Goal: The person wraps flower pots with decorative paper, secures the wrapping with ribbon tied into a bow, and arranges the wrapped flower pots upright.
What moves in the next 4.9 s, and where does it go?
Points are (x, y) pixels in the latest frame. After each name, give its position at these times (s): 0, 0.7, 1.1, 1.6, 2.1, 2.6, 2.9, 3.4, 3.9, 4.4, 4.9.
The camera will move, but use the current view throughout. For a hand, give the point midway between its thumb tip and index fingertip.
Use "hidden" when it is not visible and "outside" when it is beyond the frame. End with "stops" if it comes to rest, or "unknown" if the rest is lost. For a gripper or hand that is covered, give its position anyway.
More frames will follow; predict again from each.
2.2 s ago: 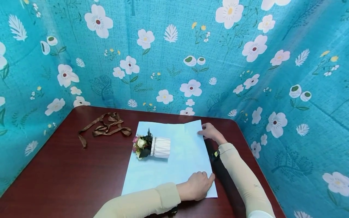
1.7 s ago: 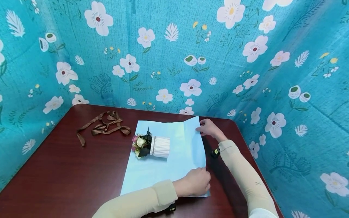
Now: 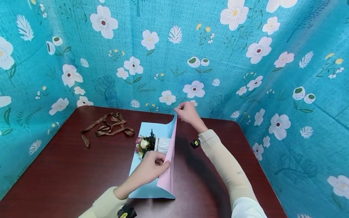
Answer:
blue and pink wrapping paper: (169, 156) (163, 157) (161, 157) (160, 158) (159, 157) (158, 158) (158, 158) (156, 158) (155, 158) stops
white pot of flowers: (155, 145) (155, 145) (155, 145) (155, 145) (155, 145) (155, 145) (155, 145) (155, 145) (142, 141) (143, 141) (146, 139)
left hand: (166, 166) (157, 171) (153, 175) (151, 179) (152, 179) (151, 179) (151, 179) (149, 177) (143, 173) (143, 173) (142, 169)
right hand: (181, 111) (167, 114) (163, 117) (158, 122) (156, 125) (156, 129) (156, 133) (160, 142) (166, 152) stops

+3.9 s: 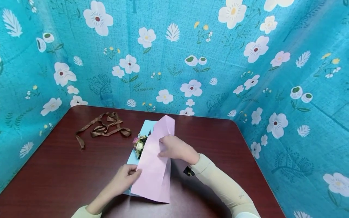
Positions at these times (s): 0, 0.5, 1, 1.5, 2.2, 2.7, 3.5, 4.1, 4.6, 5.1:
blue and pink wrapping paper: (152, 159) (151, 159) (151, 158) (151, 157) (155, 149) (157, 148) (167, 145) stops
white pot of flowers: (140, 145) (141, 145) (145, 142) (149, 139) (153, 140) (157, 135) (177, 129) (169, 129) (171, 129) (177, 127)
left hand: (141, 175) (140, 174) (139, 170) (143, 156) (164, 165) (163, 165) (163, 156) (161, 158) (161, 157) (162, 155)
right hand: (164, 153) (162, 152) (163, 152) (162, 150) (170, 148) (171, 150) (178, 153) stops

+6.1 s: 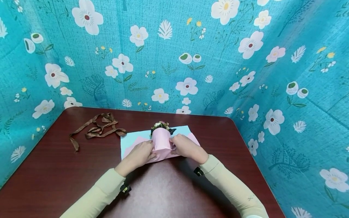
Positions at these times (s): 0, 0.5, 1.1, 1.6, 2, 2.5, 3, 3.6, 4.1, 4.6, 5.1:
white pot of flowers: (161, 127) (160, 127) (165, 126) (171, 124) (170, 124) (168, 123) (171, 124) stops
left hand: (157, 154) (157, 155) (160, 153) (167, 150) (167, 151) (158, 153) (146, 145) (137, 140) (138, 144) (140, 142) (143, 145)
right hand: (173, 151) (173, 151) (174, 152) (180, 141) (174, 138) (171, 140) stops

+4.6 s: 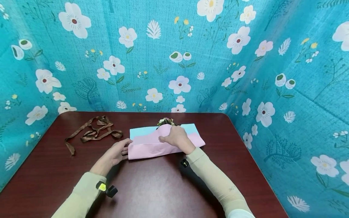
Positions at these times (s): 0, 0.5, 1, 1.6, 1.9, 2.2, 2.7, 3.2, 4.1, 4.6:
left hand: (135, 142) (139, 145) (140, 148) (143, 146) (146, 142) (146, 140) (134, 138) (138, 149) (134, 153) (135, 146)

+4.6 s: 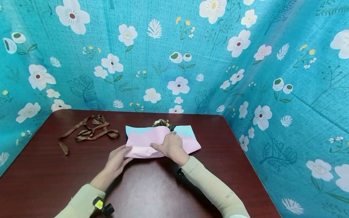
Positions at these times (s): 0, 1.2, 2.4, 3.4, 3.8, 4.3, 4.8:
left hand: (132, 146) (140, 144) (140, 147) (150, 144) (152, 144) (156, 139) (155, 140)

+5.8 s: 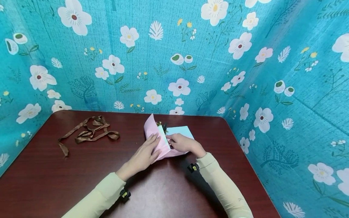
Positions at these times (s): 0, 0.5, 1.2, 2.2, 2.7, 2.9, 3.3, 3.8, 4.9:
blue and pink wrapping paper: (163, 144) (170, 142) (173, 142) (172, 140) (169, 140) (169, 140) (171, 141) (173, 143) (174, 143)
right hand: (168, 141) (186, 137) (191, 136) (181, 144) (175, 150) (174, 150) (182, 142) (194, 137) (195, 147)

